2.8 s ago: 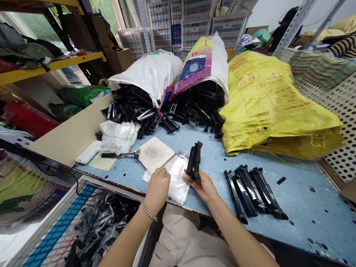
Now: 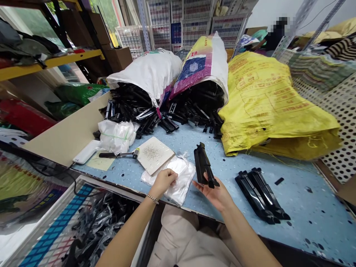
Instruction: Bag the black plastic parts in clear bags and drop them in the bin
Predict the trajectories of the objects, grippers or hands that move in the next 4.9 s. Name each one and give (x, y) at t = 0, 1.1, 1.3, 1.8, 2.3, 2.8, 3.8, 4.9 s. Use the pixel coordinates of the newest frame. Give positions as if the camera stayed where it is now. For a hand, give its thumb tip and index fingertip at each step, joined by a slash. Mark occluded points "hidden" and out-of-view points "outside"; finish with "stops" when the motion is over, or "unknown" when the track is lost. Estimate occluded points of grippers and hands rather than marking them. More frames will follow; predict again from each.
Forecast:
black plastic part set: (205, 165) (194, 163) (190, 190) (166, 213) hidden hidden hidden hidden
black plastic part set: (254, 197) (254, 197) (254, 197) (254, 197) (220, 189) (222, 186) (200, 162) (200, 171)
clear plastic bag: (178, 178) (174, 177) (177, 174) (166, 203) hidden hidden hidden hidden
left hand: (178, 176)/(175, 180) (165, 176)/(171, 175) (166, 177)/(173, 165) (167, 244)/(180, 228) (150, 225)/(148, 231) (180, 179)/(177, 184) (181, 181)/(176, 182) (162, 176)/(171, 171)
right hand: (205, 176)/(204, 176) (197, 174)/(196, 174) (197, 197)/(189, 199) (190, 218)/(183, 206) (226, 199)/(212, 196) (225, 189)/(225, 190) (200, 169)/(198, 172) (199, 178)/(195, 179)

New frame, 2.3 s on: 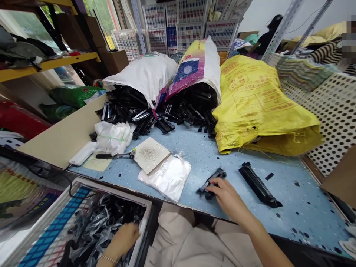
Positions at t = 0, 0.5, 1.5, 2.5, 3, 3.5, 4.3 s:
black plastic part set: (211, 183) (214, 181) (192, 158) (192, 165) (176, 185) hidden hidden
black plastic part set: (259, 185) (259, 185) (259, 185) (259, 185) (259, 185) (237, 177) (203, 168)
left hand: (147, 222)/(145, 228) (175, 177)/(172, 181) (177, 179)/(172, 180) (159, 174)/(167, 170) (175, 219)/(187, 200) unknown
right hand: (219, 194)/(206, 192) (219, 185)/(219, 186) (194, 166)/(193, 169) (193, 175)/(190, 176) (178, 199)/(178, 198) (243, 183)/(233, 176) (209, 176)/(204, 176)

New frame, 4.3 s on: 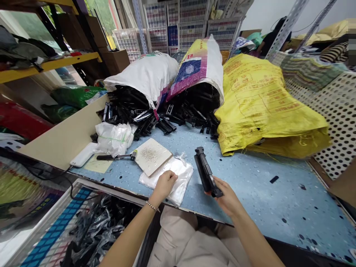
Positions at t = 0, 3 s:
left hand: (176, 176)/(174, 181) (181, 136)/(182, 134)
right hand: (212, 179)/(207, 179) (214, 167)/(209, 168)

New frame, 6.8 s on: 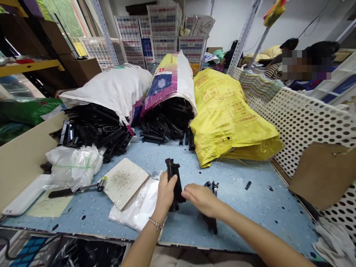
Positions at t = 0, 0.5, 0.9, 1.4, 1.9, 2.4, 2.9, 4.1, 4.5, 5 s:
black plastic part set: (175, 185) (207, 208) stops
black plastic part set: hidden (190, 149) (190, 194) (179, 188) (194, 209) (208, 208) stops
black plastic part set: hidden hidden hidden hidden (183, 137) (185, 139) (178, 182) (191, 207) (196, 198) (196, 198)
black plastic part set: hidden hidden hidden hidden hidden hidden hidden (165, 133) (170, 146) (189, 206)
left hand: (178, 178)/(178, 173) (184, 175)/(181, 169) (196, 185)/(188, 172) (178, 176)/(179, 171) (190, 201)/(188, 186) (191, 186)/(190, 177) (179, 171)/(181, 170) (189, 198)/(182, 186) (166, 170)/(165, 163) (194, 199)/(193, 191)
right hand: (183, 189)/(187, 194) (193, 157)/(195, 153) (198, 181)/(197, 176) (185, 213)/(188, 207) (184, 140)/(186, 137) (184, 143)/(187, 141) (192, 186)/(190, 186) (166, 133)/(169, 130) (180, 155)/(176, 162) (193, 171)/(191, 178)

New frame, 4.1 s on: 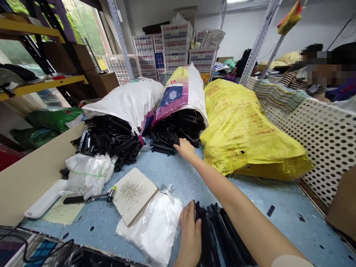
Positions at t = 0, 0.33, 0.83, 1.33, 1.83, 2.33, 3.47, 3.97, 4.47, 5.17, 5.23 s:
black plastic part set: (201, 231) (208, 221) (208, 221) (208, 221) (208, 221) (208, 221) (208, 221) (208, 221) (200, 228) (185, 211) (183, 208)
black plastic part set: (175, 144) (180, 159) (200, 234) (178, 228) outside (200, 227) (169, 254) outside hidden hidden hidden
clear plastic bag: hidden hidden hidden hidden hidden (159, 221) (158, 220) outside hidden hidden hidden
left hand: (199, 220)/(192, 204) (175, 186)/(174, 177) (206, 226)/(205, 214) (183, 222)/(185, 219) (197, 251)/outside (168, 246)/(167, 244) (144, 239)/(153, 214) outside unknown
right hand: (176, 145)/(179, 141) (190, 170)/(186, 177) (205, 191)/(203, 199) (215, 251)/(211, 249) outside/(218, 246) (207, 258)/(203, 232) (183, 259)/outside outside (210, 236)/(208, 225) (189, 225)/(188, 225) (187, 221)/(188, 222)

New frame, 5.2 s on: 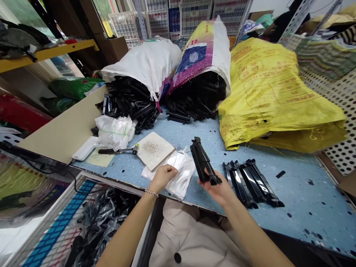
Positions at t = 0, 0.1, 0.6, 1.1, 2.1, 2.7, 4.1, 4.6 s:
black plastic part set: (251, 183) (251, 183) (251, 183) (251, 183) (251, 183) (251, 183) (245, 184) (228, 181)
black plastic part set: (236, 185) (236, 185) (236, 185) (236, 185) (228, 189) (212, 179) hidden hidden
black plastic part set: (204, 161) (202, 159) (196, 156) (202, 165) hidden hidden hidden hidden
left hand: (179, 172)/(176, 177) (180, 174)/(176, 177) (173, 169)/(168, 171) (165, 171)/(171, 158) (130, 252)/(131, 254) (185, 180)/(177, 182) unknown
right hand: (206, 171)/(205, 172) (205, 168)/(204, 170) (197, 163)/(197, 165) (203, 174)/(201, 174) (236, 190)/(230, 178) (208, 187)/(203, 185) (251, 186)/(249, 176) (233, 189)/(231, 179)

